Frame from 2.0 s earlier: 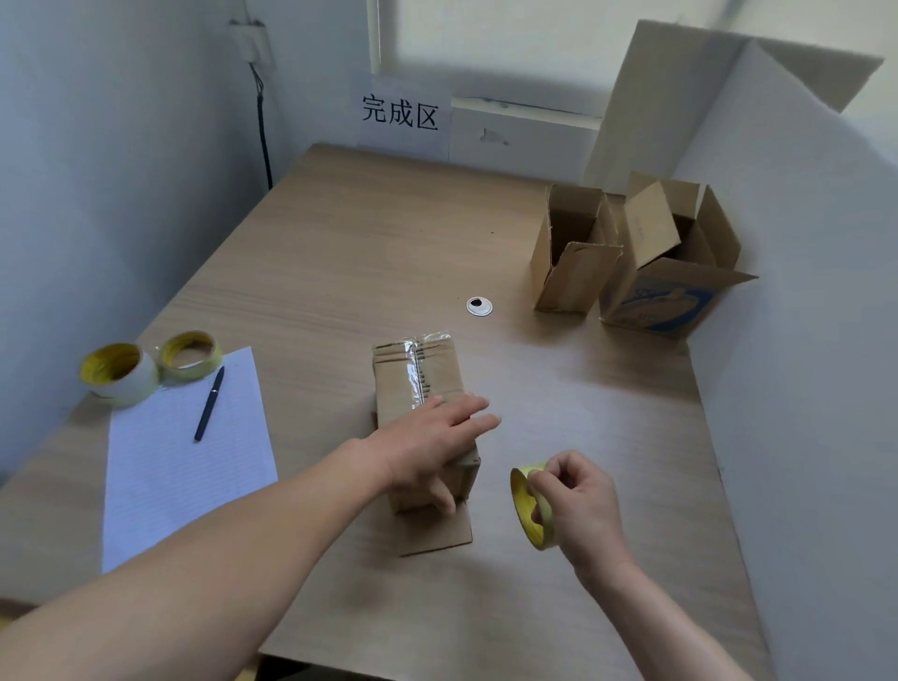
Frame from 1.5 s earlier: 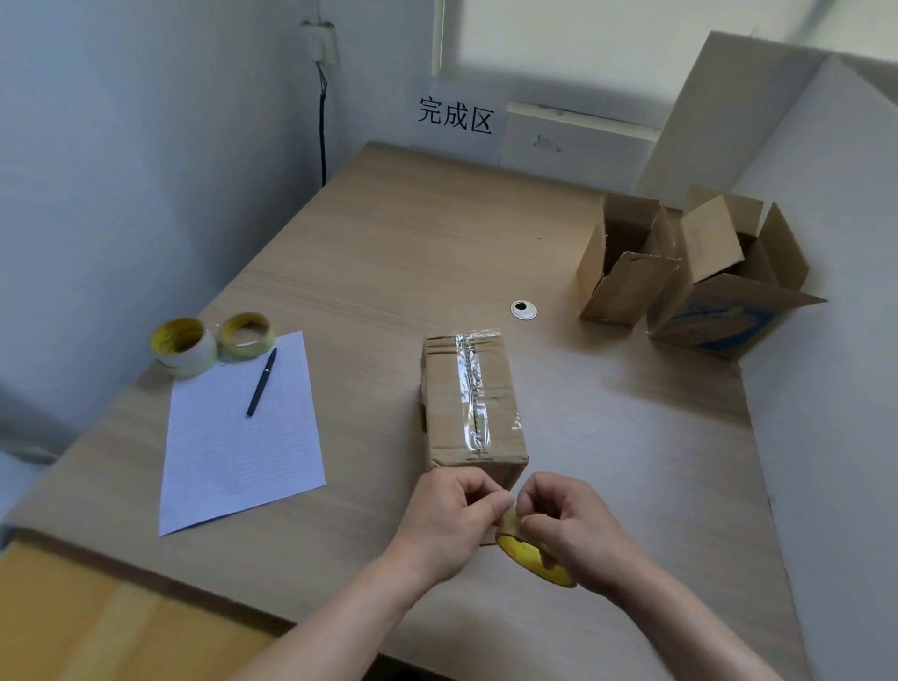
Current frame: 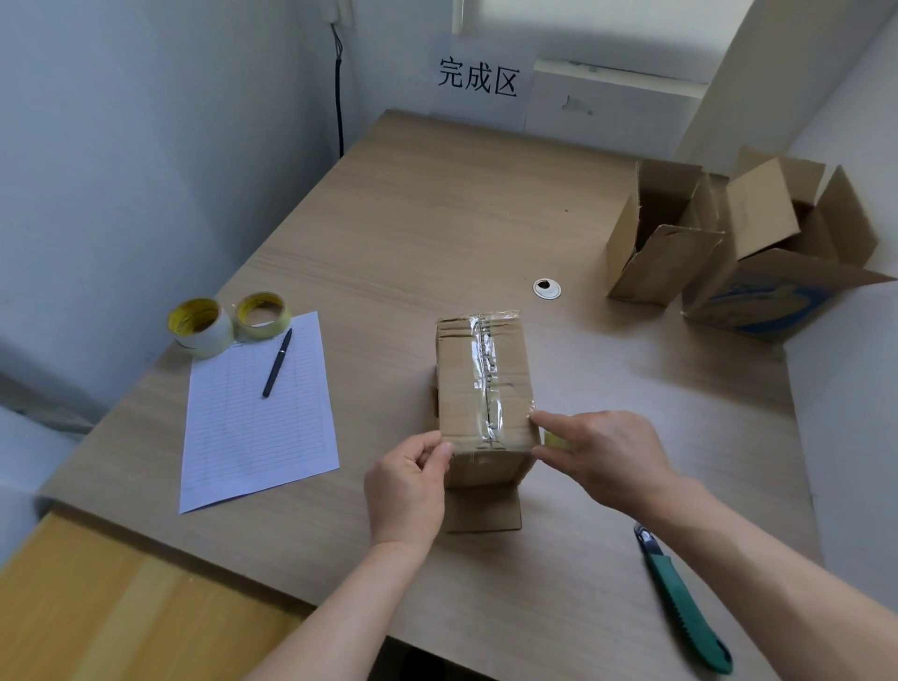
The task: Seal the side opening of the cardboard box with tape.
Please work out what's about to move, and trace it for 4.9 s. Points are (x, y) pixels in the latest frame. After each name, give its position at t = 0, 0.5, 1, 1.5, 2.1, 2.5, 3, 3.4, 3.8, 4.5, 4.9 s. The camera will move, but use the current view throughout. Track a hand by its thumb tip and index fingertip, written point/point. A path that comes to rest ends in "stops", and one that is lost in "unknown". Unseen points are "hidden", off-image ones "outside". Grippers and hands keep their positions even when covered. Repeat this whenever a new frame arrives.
thin yellowish tape roll: (553, 435) (553, 443) (554, 451) (558, 411) (574, 410) (578, 406) (583, 407) (584, 410) (551, 418) (550, 455) (577, 488)
green utility knife: (683, 601) (683, 601) (683, 601) (683, 601) (658, 582) (593, 514) (570, 507) (649, 583) stops
left hand: (447, 441)/(441, 432) (512, 461)/(532, 391) (540, 461)/(539, 410) (569, 434)/(583, 387) (563, 430)/(565, 421) (571, 428)/(570, 418) (573, 426)/(572, 418) (573, 425)/(571, 416) (571, 418)/(572, 403) (552, 448)/(555, 405) (549, 449)/(553, 407)
right hand: (532, 444)/(529, 410) (535, 447)/(535, 421) (550, 452)/(554, 417) (564, 427)/(587, 430) (666, 605)/(672, 593) (604, 520)/(591, 496) (587, 505)/(583, 494) (627, 518)/(655, 480) (559, 420)/(564, 397) (562, 436)/(562, 438) (582, 424)/(585, 428)

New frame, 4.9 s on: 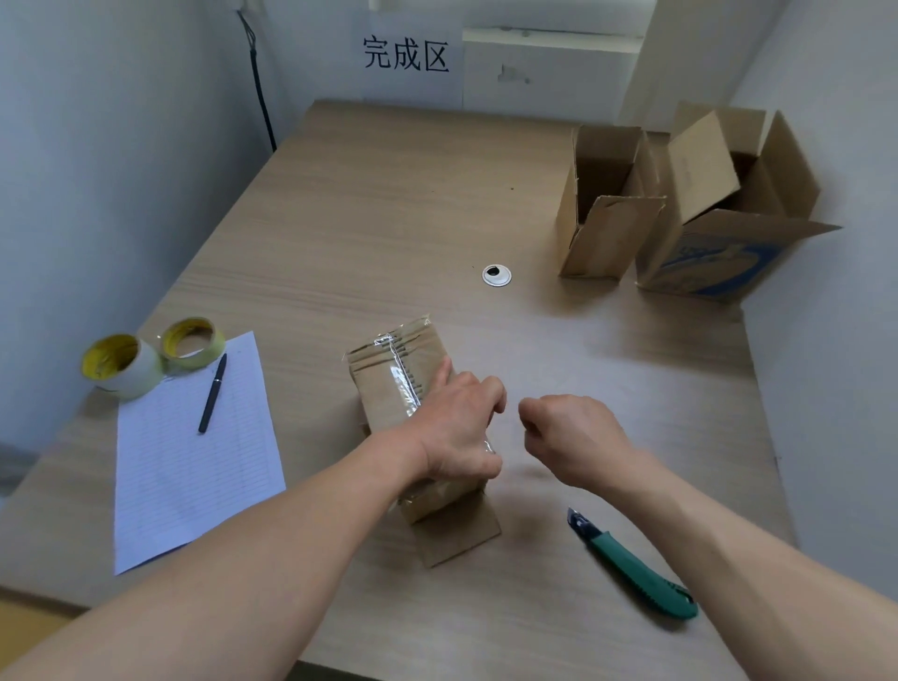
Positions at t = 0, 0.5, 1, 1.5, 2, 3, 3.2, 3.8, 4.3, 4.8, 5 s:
narrow taped cardboard box: (414, 421) (411, 424) (411, 423) (399, 424) (419, 411) (431, 417) stops
thin yellowish tape roll: (545, 480) (585, 519) (626, 559) (621, 577) stops
left hand: (497, 455)/(497, 410) (500, 439)/(502, 419) (487, 426)/(511, 412) (425, 457)/(394, 409) (420, 479)/(415, 413) (402, 336)/(393, 323) (388, 329)/(391, 332) (386, 327)/(390, 338) (374, 323)/(389, 330) (379, 320)/(379, 352) (357, 373)/(383, 392)
right hand: (531, 423)/(534, 427) (584, 563)/(586, 567) (586, 616)/(570, 589) (442, 441)/(435, 394) (448, 477)/(428, 408) (431, 326)/(442, 297) (445, 321)/(447, 355) (435, 316)/(422, 320) (447, 314)/(434, 339) (446, 312)/(442, 341) (447, 313)/(447, 342)

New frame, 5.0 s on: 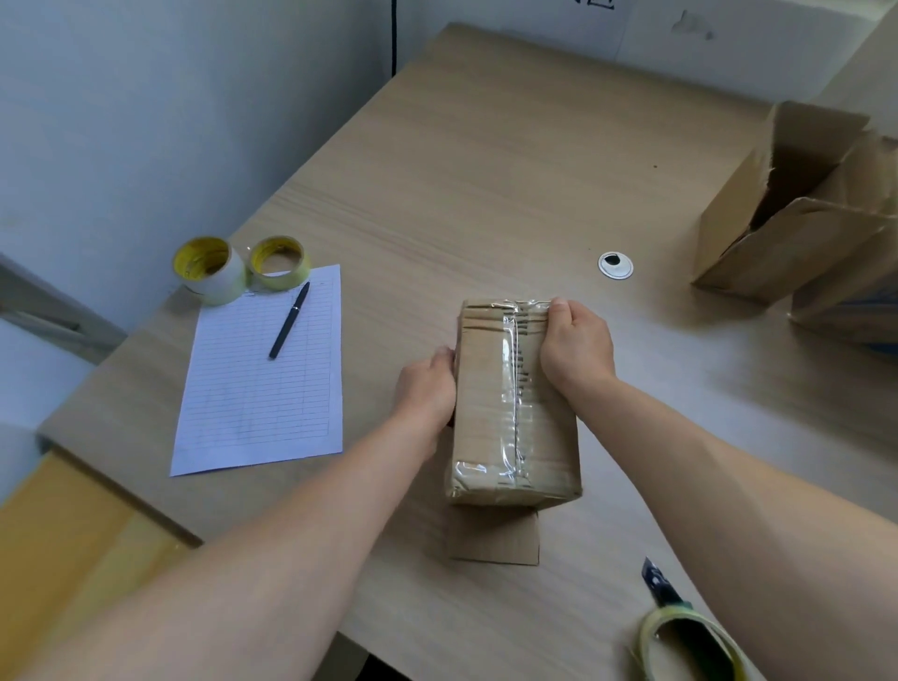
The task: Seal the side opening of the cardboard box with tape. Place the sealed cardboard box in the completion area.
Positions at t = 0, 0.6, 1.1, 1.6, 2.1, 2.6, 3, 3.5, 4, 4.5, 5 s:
narrow taped cardboard box: (512, 411) (511, 406) (512, 405) (510, 407) (601, 247) (643, 303) (591, 333) (609, 255) (694, 175) (694, 189) (694, 189)
left hand: (446, 343)/(468, 370) (471, 407)/(451, 372) (537, 449)/(473, 369) (476, 395)/(477, 393) (524, 282)/(544, 224) (555, 233)/(558, 261) (571, 299)/(547, 329) (570, 233)/(574, 254) (666, 147)/(664, 172) (634, 209)/(622, 219) (510, 293)/(496, 270)
right hand: (564, 300)/(557, 334) (563, 371)/(528, 376) (562, 423)/(532, 412) (565, 408)/(533, 400) (632, 329)/(628, 286) (717, 274)/(661, 301) (642, 341)/(626, 351) (677, 245)/(677, 276) (747, 181)/(737, 171) (730, 219)/(731, 202) (581, 304)/(580, 287)

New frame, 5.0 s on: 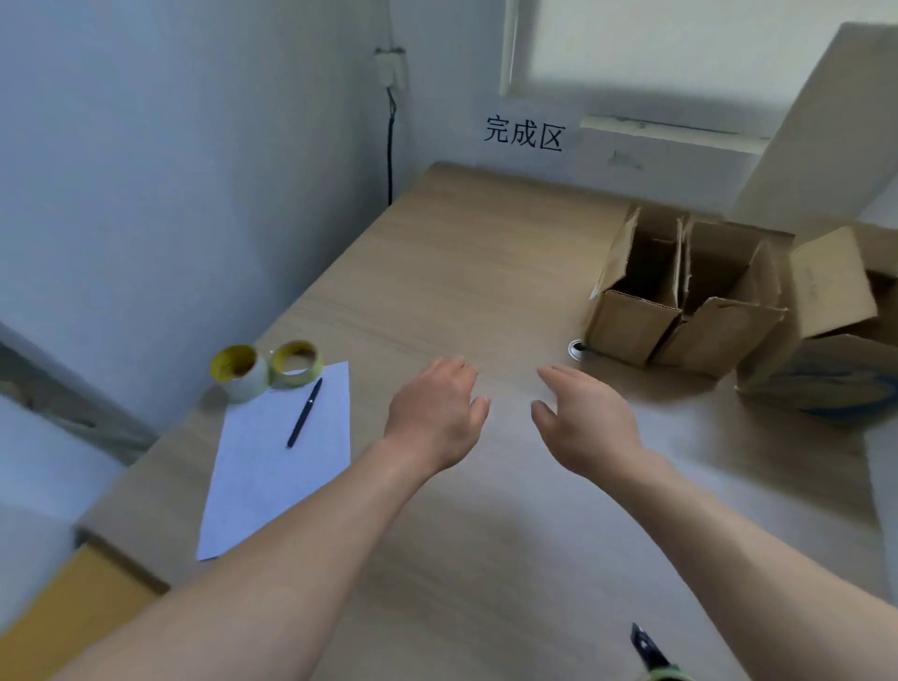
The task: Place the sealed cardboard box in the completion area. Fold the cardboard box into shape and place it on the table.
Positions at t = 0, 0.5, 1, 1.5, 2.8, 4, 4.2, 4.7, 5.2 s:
cardboard box marked 36: hidden hidden hidden hidden hidden outside outside outside (393, 676)
left hand: (484, 387)/(474, 368) (271, 629)/(257, 616) outside unknown
right hand: (540, 393)/(541, 378) (357, 583)/(361, 536) outside unknown

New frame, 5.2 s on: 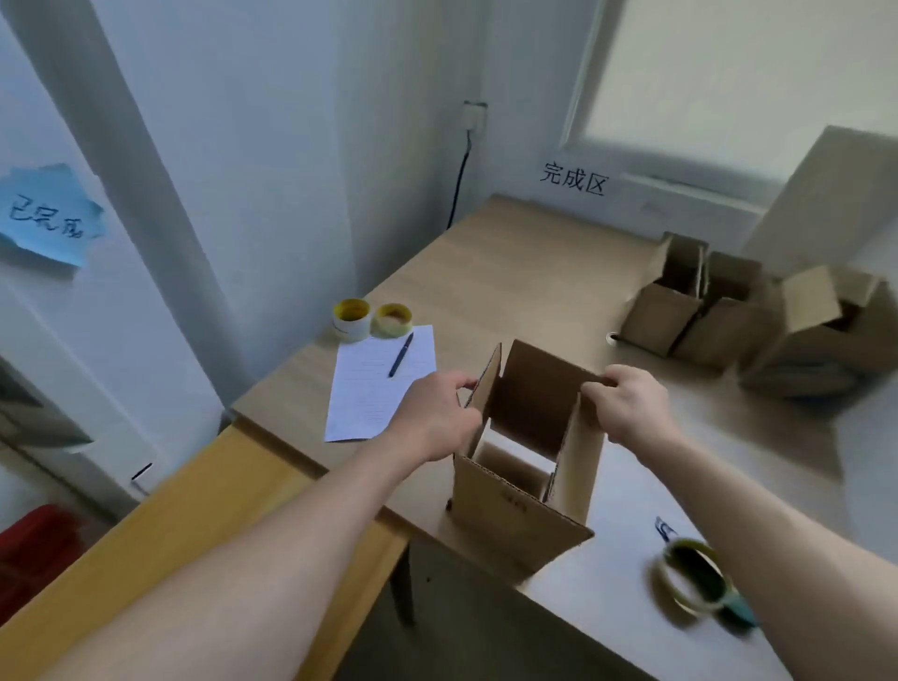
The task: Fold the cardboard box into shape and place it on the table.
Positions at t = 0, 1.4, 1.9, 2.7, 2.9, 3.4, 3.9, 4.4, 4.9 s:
cardboard box marked 36: (526, 463) (559, 464) (553, 470) (569, 464) (569, 467) (560, 486) (565, 469) (550, 464) (544, 469)
left hand: (467, 410)/(480, 374) (511, 537)/(520, 466) (541, 462)/(511, 396) (527, 411)/(534, 419) (529, 427)/(527, 429) (552, 512)/(523, 426) (547, 449)/(538, 455) (485, 422)/(484, 371) (481, 485)/(500, 397)
right hand: (590, 389)/(590, 403) (626, 418)/(627, 421) (577, 438)/(587, 452) (621, 431)/(632, 438) (587, 459)/(600, 436) (568, 474)/(593, 451) (543, 467)/(597, 444) (634, 470)/(663, 423) (621, 486)/(580, 444)

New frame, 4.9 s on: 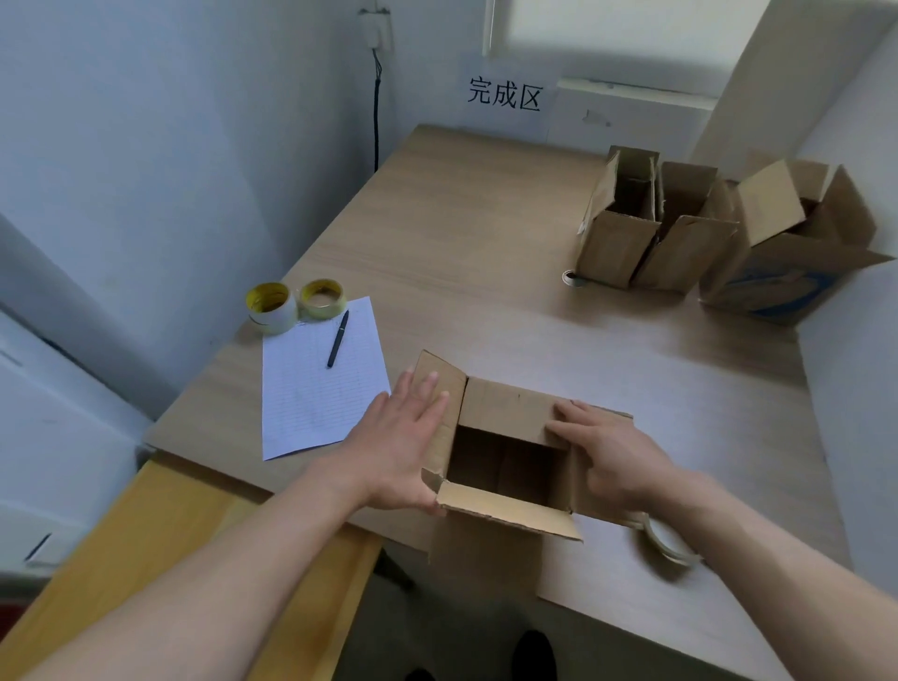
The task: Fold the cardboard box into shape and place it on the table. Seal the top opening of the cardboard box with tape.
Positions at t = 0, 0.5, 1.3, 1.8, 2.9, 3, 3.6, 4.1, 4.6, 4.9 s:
thin yellowish tape roll: (671, 541) (671, 541) (671, 541) (671, 541) (671, 541) (671, 541) (673, 516) (643, 370) (608, 378) (608, 377)
cardboard box marked 36: (508, 463) (514, 452) (543, 444) (560, 429) (566, 388) (565, 389) (573, 392) stops
left hand: (440, 491)/(448, 384) (460, 436)/(450, 344) (538, 463)/(521, 438) (565, 470)/(533, 418) (560, 440)/(578, 363) (562, 440)/(580, 366) (559, 445)/(578, 372) (559, 450)/(587, 376) (582, 358)/(581, 360) (585, 343)/(587, 359)
right hand: (594, 459)/(545, 416) (544, 464)/(548, 400) (566, 461)/(562, 427) (574, 451)/(591, 376) (582, 401)/(596, 383) (585, 402)/(598, 382) (693, 572)/(697, 559) (656, 390)/(658, 395) (623, 384)/(626, 396) (620, 382)/(624, 399)

